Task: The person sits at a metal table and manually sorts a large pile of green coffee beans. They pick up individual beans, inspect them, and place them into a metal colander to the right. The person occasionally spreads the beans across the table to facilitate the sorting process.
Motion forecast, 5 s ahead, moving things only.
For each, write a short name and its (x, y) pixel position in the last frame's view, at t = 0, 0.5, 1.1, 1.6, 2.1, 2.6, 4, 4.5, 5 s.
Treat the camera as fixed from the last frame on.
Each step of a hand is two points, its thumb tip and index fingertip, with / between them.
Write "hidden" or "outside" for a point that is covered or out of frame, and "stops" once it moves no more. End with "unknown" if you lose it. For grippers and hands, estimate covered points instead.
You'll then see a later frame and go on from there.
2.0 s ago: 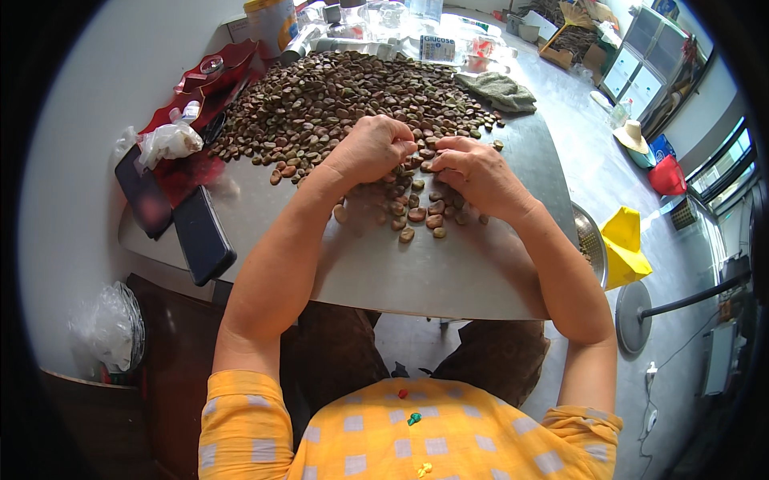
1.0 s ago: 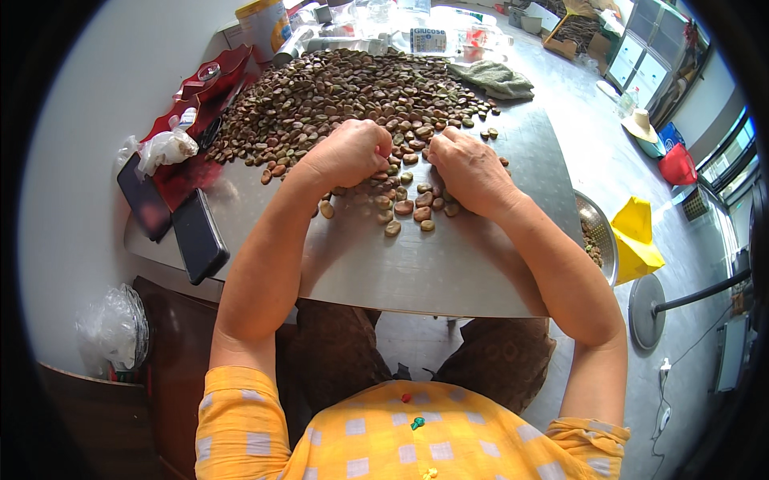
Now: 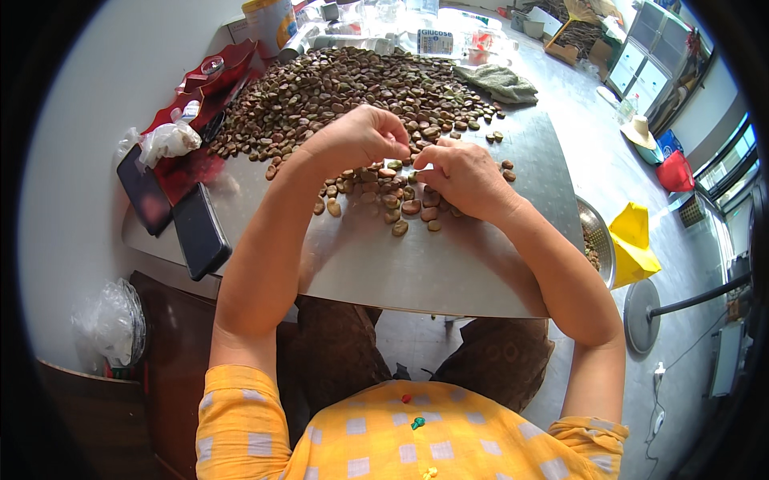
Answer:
left hand: (410, 153)/(405, 152) (401, 160)/(396, 159) (420, 144)/(418, 150) (399, 183)/(394, 174) (410, 132)/(407, 133) (382, 191)/(381, 179) (431, 162)/(431, 159) (443, 155)/(447, 152) (420, 164)/(422, 171)
right hand: (423, 173)/(423, 168) (420, 170)/(427, 170) (430, 159)/(434, 165) (434, 191)/(441, 186) (440, 148)/(438, 150) (415, 191)/(416, 183) (435, 146)/(437, 153) (454, 124)/(449, 130) (453, 198)/(460, 191)

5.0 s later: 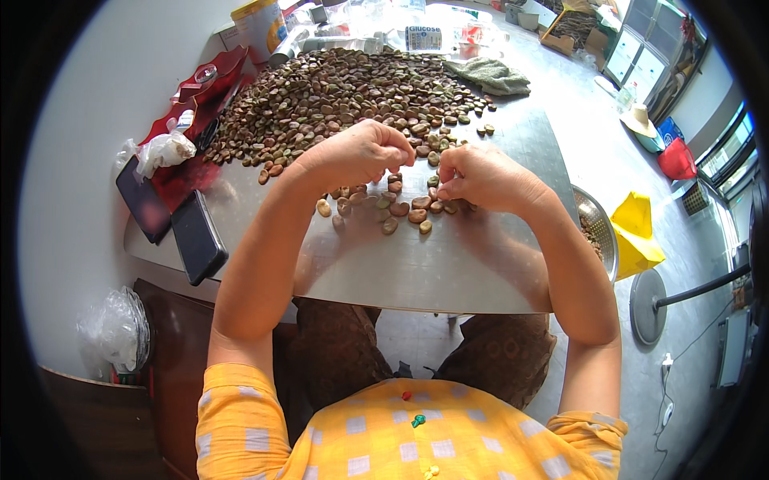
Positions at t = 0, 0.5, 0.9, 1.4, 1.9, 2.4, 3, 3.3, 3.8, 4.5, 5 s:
handful of brown beans: (439, 157) (438, 161) (438, 164) (431, 169) (443, 158) (550, 169) hidden hidden hidden hidden hidden
loose batch of brown beans: (401, 204) (401, 204) (401, 204) (401, 204) (401, 204) (401, 204) (401, 204) (401, 204) (381, 191) (422, 190) (422, 190)
left hand: (407, 161)/(411, 168) (393, 180)/(389, 174) (408, 140)/(404, 141) (425, 108)/(438, 108) (415, 121)/(409, 105) (392, 126)/(389, 124) (399, 131)/(396, 128) (409, 139)/(404, 126) (365, 100)/(364, 96) (400, 137)/(401, 129) (393, 157)/(394, 147)
right hand: (443, 193)/(451, 185) (434, 183)/(438, 175) (426, 150)/(425, 156) (437, 126)/(417, 144) (434, 131)/(434, 136) (536, 138)/(533, 142) (598, 202)/(594, 194) (476, 204)/(498, 163) (355, 195)/(357, 157) (428, 156)/(425, 147) (448, 155)/(451, 152)

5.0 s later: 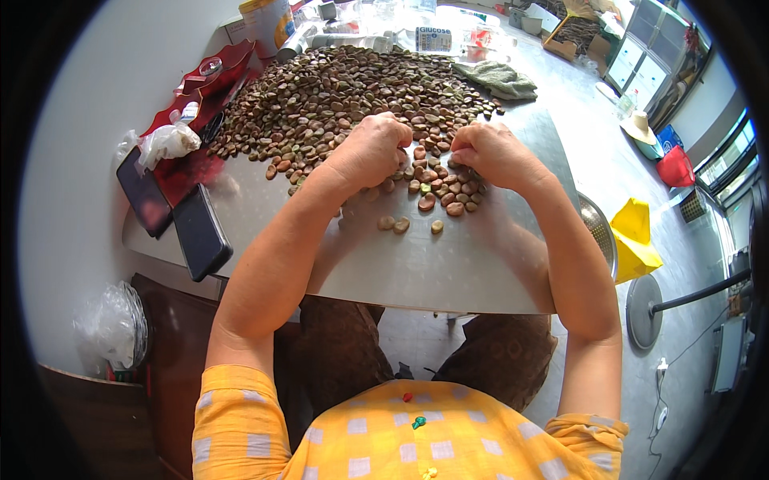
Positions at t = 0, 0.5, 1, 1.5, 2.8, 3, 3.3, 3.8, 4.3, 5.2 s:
left hand: (402, 156)/(404, 146) (417, 126)/(418, 127) (416, 154)/(415, 144) (409, 141)/(407, 139) (413, 145)/(418, 143) (418, 151)/(421, 152) (411, 182)/(413, 175) (424, 165)/(422, 162) (421, 154)/(416, 154) (403, 153)/(397, 156)
right hand: (457, 157)/(460, 154) (456, 125)/(453, 132) (446, 165)/(453, 156) (453, 147)/(454, 144) (448, 123)/(447, 129) (445, 122)/(444, 129) (430, 164)/(434, 156) (437, 141)/(441, 147) (421, 162)/(427, 160) (436, 133)/(443, 141)

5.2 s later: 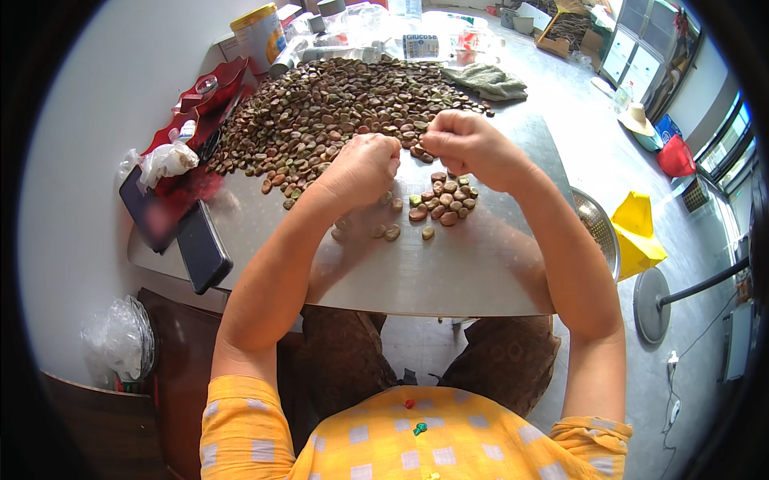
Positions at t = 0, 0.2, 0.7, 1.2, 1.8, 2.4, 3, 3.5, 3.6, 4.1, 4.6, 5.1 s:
handful of brown beans: hidden (469, 142) (453, 151) (439, 159) (429, 159) (572, 170) hidden hidden hidden hidden hidden hidden
loose batch of brown beans: (433, 202) (433, 202) (433, 202) (433, 202) (433, 202) (433, 202) (433, 202) (378, 201) (377, 196) (333, 213) (415, 186) (395, 196)
left hand: (393, 162)/(388, 165) (396, 162)/(391, 168) (389, 120)/(401, 129) (366, 96)/(398, 114) (380, 91)/(399, 87) (380, 106)/(380, 111) (374, 102)/(375, 109) (367, 91)/(367, 101) (369, 89)/(368, 99) (362, 87)/(362, 99) (373, 115)/(366, 116) (392, 142)/(388, 138)
right hand: (423, 140)/(430, 148) (443, 116)/(444, 128) (431, 180)/(440, 171) (425, 130)/(416, 140) (416, 128)/(415, 137) (561, 146)/(559, 148) (537, 178)/(543, 162) (408, 165)/(434, 129) (392, 156)/(420, 123) (348, 205)/(342, 167) (446, 145)/(465, 123) (405, 178)/(398, 157)

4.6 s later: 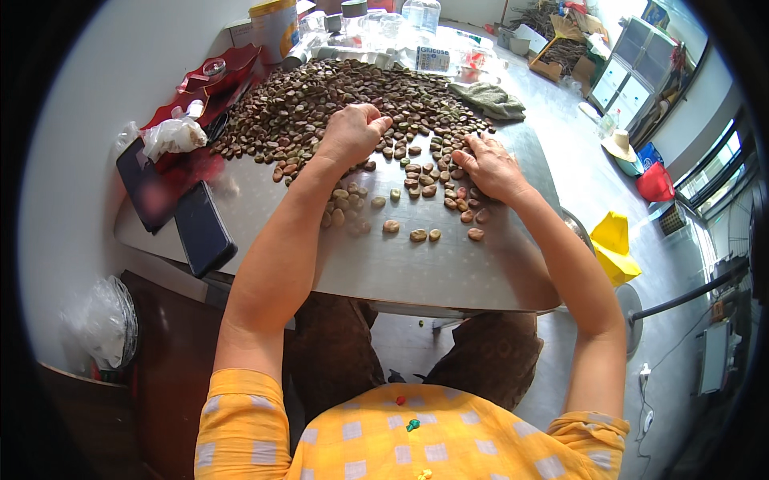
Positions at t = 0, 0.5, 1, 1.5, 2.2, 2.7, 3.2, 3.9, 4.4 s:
loose batch of brown beans: (435, 187) (428, 194) (457, 200) stops
left hand: (389, 119)/(380, 119) (404, 147)/(399, 143) (374, 136)/(349, 112) (394, 174)/(409, 160) (397, 163)/(412, 153) (402, 162)/(403, 164) (405, 127)/(412, 131) (411, 168)/(414, 163) (415, 160)/(410, 159)
right hand: (452, 155)/(468, 137) (414, 181)/(408, 161) (426, 176)/(426, 159) (436, 183)/(432, 174) (435, 168)/(429, 159) (438, 176)/(436, 166) (448, 145)/(445, 148) (442, 175)/(449, 171) (442, 165)/(453, 164)

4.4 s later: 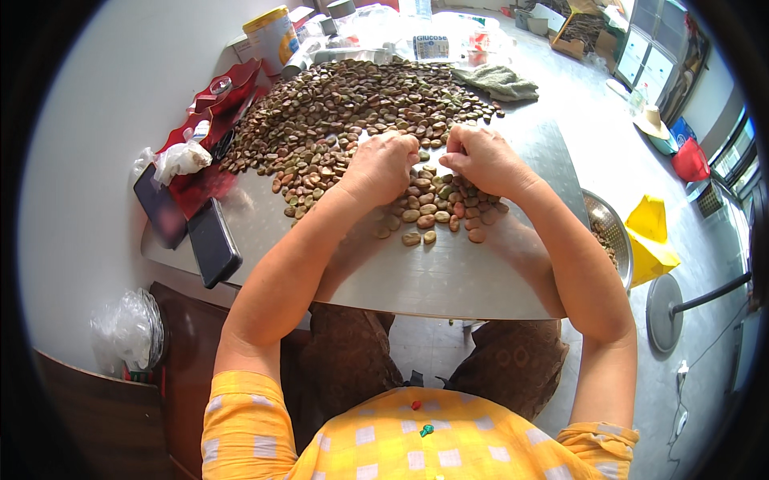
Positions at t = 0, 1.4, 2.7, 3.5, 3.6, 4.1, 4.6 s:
left hand: (413, 156)/(410, 155) (387, 176)/(384, 165) (415, 153)/(413, 150) (408, 174)/(401, 171) (410, 170)/(401, 167) (420, 148)/(420, 143) (414, 154)/(413, 150)
right hand: (443, 158)/(456, 156) (452, 168)/(452, 163) (443, 155)/(446, 156) (437, 172)/(446, 166) (451, 133)/(450, 132) (449, 152)/(452, 144) (445, 145)/(455, 145)

